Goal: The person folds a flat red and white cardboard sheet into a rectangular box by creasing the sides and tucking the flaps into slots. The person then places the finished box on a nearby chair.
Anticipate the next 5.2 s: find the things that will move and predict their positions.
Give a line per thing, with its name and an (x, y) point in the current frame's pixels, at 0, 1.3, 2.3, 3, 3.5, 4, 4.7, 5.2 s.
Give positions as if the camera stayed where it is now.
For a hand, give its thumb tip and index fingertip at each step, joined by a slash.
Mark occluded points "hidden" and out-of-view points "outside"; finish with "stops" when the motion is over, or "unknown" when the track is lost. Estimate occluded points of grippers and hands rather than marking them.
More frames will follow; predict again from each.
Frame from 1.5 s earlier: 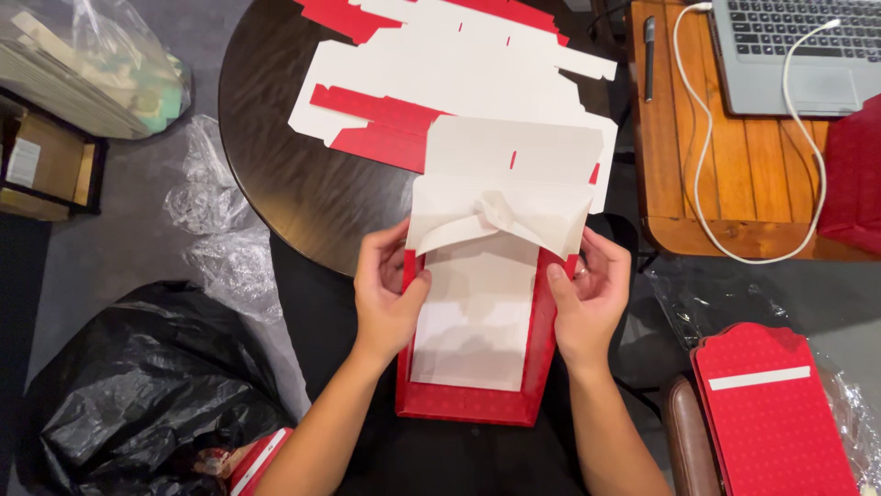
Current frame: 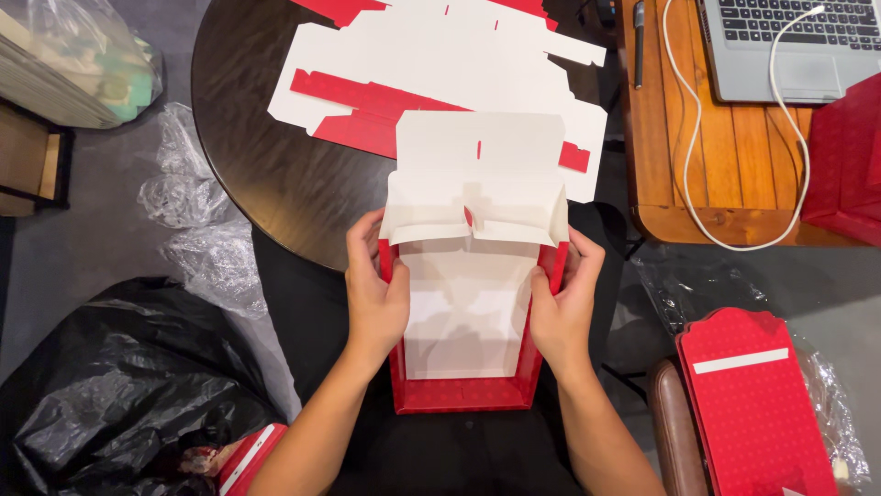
red and white cardboard box: (469, 287) (472, 292) (467, 297) (470, 293) (467, 296) (466, 299) (460, 318) (460, 312)
left hand: (397, 263)/(381, 212) (409, 274)/(397, 223) (409, 272)/(390, 225) (420, 273)/(403, 234) (410, 268)/(396, 228) (404, 270)/(394, 232) (385, 295)/(354, 272) (384, 292)/(350, 267)
right hand: (539, 269)/(563, 230) (532, 278)/(559, 222) (519, 285)/(544, 234) (524, 281)/(558, 237) (525, 280)/(561, 228) (529, 277)/(546, 237) (525, 330)/(574, 328) (516, 318)/(558, 275)

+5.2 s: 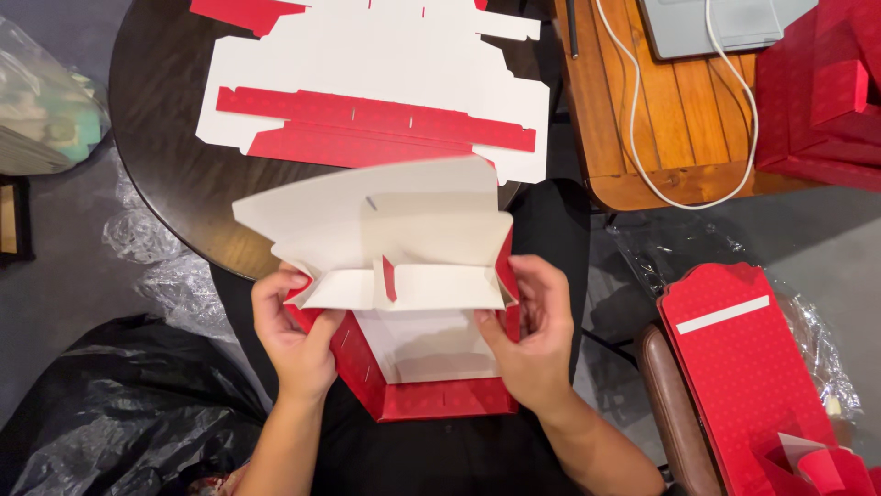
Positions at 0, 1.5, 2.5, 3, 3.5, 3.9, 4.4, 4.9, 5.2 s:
red and white cardboard box: (420, 311) (420, 297) (437, 292) (449, 287) (449, 297) (438, 310) (417, 316) (418, 321) (418, 325)
left hand: (343, 302)/(301, 282) (352, 298)/(314, 257) (376, 271)/(356, 245) (400, 250)/(351, 209) (394, 248)/(377, 229) (369, 259)/(358, 243) (343, 266)/(334, 248) (340, 265)/(329, 244) (335, 269)/(325, 249)
right hand: (478, 309)/(512, 259) (498, 240)/(538, 210) (519, 236)/(509, 219) (521, 218)/(519, 215) (525, 227)/(523, 222) (502, 254)/(526, 209) (465, 267)/(483, 230) (468, 258)/(486, 246) (463, 272)/(496, 232)

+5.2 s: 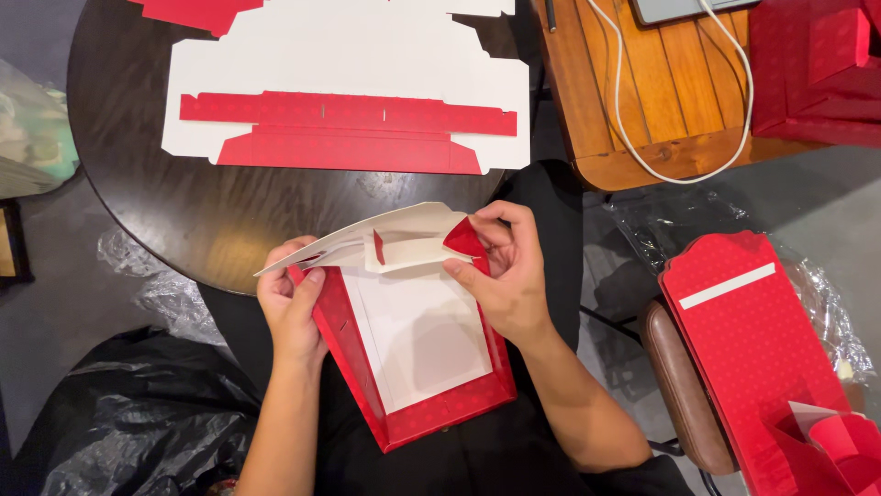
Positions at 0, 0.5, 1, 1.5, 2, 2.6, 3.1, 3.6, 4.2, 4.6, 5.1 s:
red and white cardboard box: (409, 322) (410, 319) (409, 304) (357, 315) (354, 315) (354, 288) (385, 319) (386, 324) (417, 338) stops
left hand: (320, 271)/(309, 251) (320, 268)/(304, 240) (330, 240)/(318, 212) (333, 211)/(338, 191) (326, 212)/(330, 191) (297, 199)/(294, 174) (300, 260)/(286, 235) (300, 264)/(286, 240) (334, 264)/(336, 248) (339, 252)/(343, 231) (356, 242)/(355, 227)
right hand: (450, 265)/(480, 222) (452, 252)/(457, 230) (451, 254)/(465, 225) (446, 275)/(457, 272) (433, 271)/(455, 266) (423, 236)/(435, 208) (434, 269)/(438, 214) (432, 243)/(450, 198) (451, 227)/(444, 213) (446, 235)/(438, 204) (431, 222)/(433, 204)

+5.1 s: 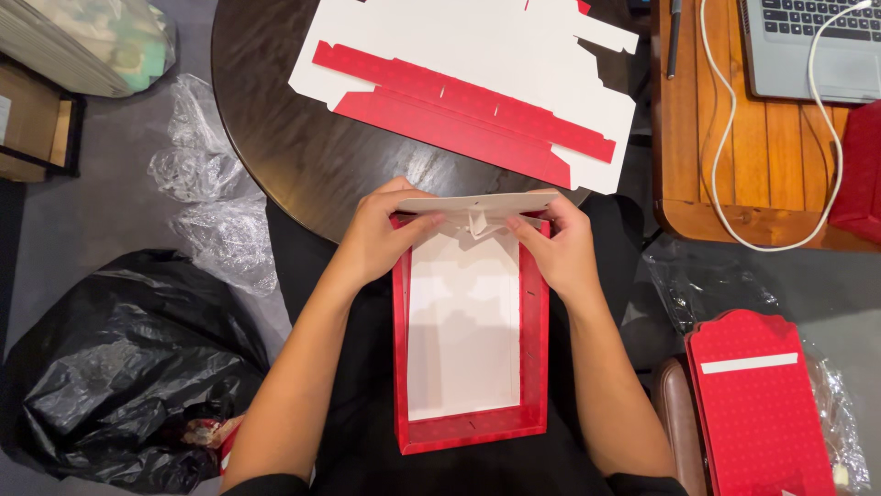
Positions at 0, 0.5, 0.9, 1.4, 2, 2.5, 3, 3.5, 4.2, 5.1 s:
red and white cardboard box: (469, 322) (468, 325) (468, 322) (466, 297) (465, 293) (468, 297) (467, 296) (467, 299) (466, 302) (466, 314)
left hand: (438, 220)/(440, 205) (439, 219)/(435, 209) (443, 217)/(435, 200) (438, 196)/(403, 126) (449, 197)/(450, 177) (445, 202)/(453, 193) (455, 205)/(462, 183) (460, 208)/(451, 203) (457, 204)/(428, 169) (404, 242)/(424, 214)
right hand: (508, 221)/(514, 205) (497, 232)/(507, 208) (498, 226)/(509, 197) (503, 194)/(518, 164) (489, 205)/(494, 196) (499, 203)/(500, 197) (494, 204)/(497, 196) (488, 208)/(493, 200) (495, 208)/(547, 154) (532, 254)/(507, 218)

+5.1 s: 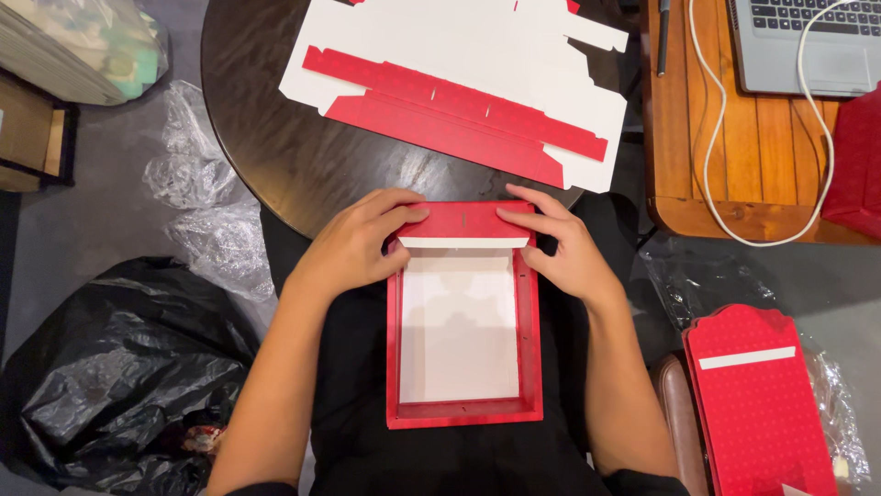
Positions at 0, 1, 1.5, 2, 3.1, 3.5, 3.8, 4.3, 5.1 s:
red and white cardboard box: (463, 314) (462, 316) (460, 322) (462, 322) (460, 320) (460, 321) (461, 322) (484, 299) (505, 287)
left hand: (399, 243)/(418, 214) (432, 220)/(433, 206) (437, 228)/(438, 211) (436, 234)/(421, 226) (422, 219)/(423, 217) (426, 216)/(427, 215) (433, 219)/(427, 213) (444, 225)/(453, 210) (464, 282)/(488, 233)
right hand: (528, 253)/(502, 216) (487, 217)/(486, 200) (481, 228)/(483, 208) (475, 237)/(478, 209) (481, 227)/(479, 210) (479, 218)/(477, 210) (484, 222)/(486, 207) (539, 219)/(554, 177) (554, 285)/(549, 231)

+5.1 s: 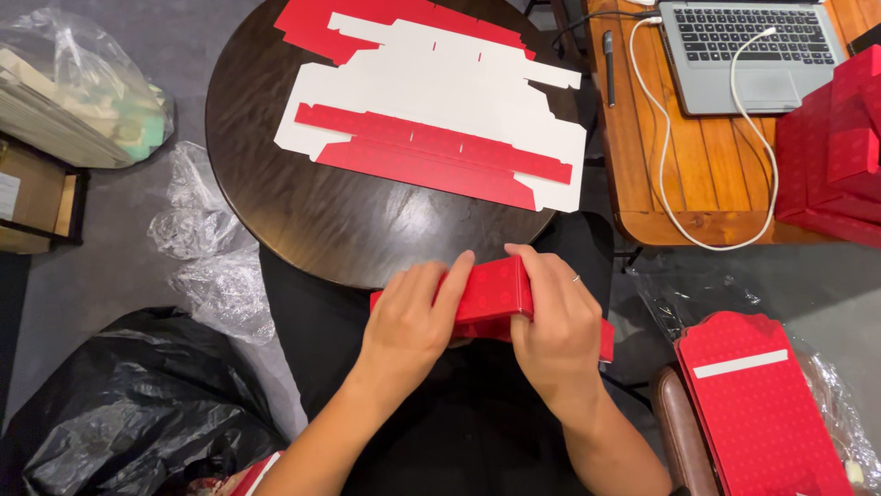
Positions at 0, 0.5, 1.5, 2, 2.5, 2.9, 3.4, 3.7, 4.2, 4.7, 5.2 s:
red and white cardboard box: (485, 300) (491, 319) (523, 306) (542, 318) (529, 309) (523, 297) (521, 299) (514, 299) (538, 298) (548, 307) (556, 310)
left hand: (449, 300)/(465, 252) (443, 310)/(463, 260) (436, 309)/(412, 248) (449, 303)/(438, 252) (437, 273)/(430, 243) (433, 264)/(426, 236) (432, 262)/(425, 233) (425, 265)/(417, 227) (436, 335)/(433, 284) (445, 335)/(444, 293) (444, 336)/(445, 294)
right hand: (530, 295)/(517, 245) (505, 283)/(493, 244) (578, 294)/(561, 261) (496, 306)/(479, 280) (472, 293)/(469, 261) (464, 276)/(452, 252) (480, 264)/(454, 256) (459, 383)/(450, 334) (478, 359)/(464, 330) (458, 365)/(461, 326) (455, 363)/(458, 326)

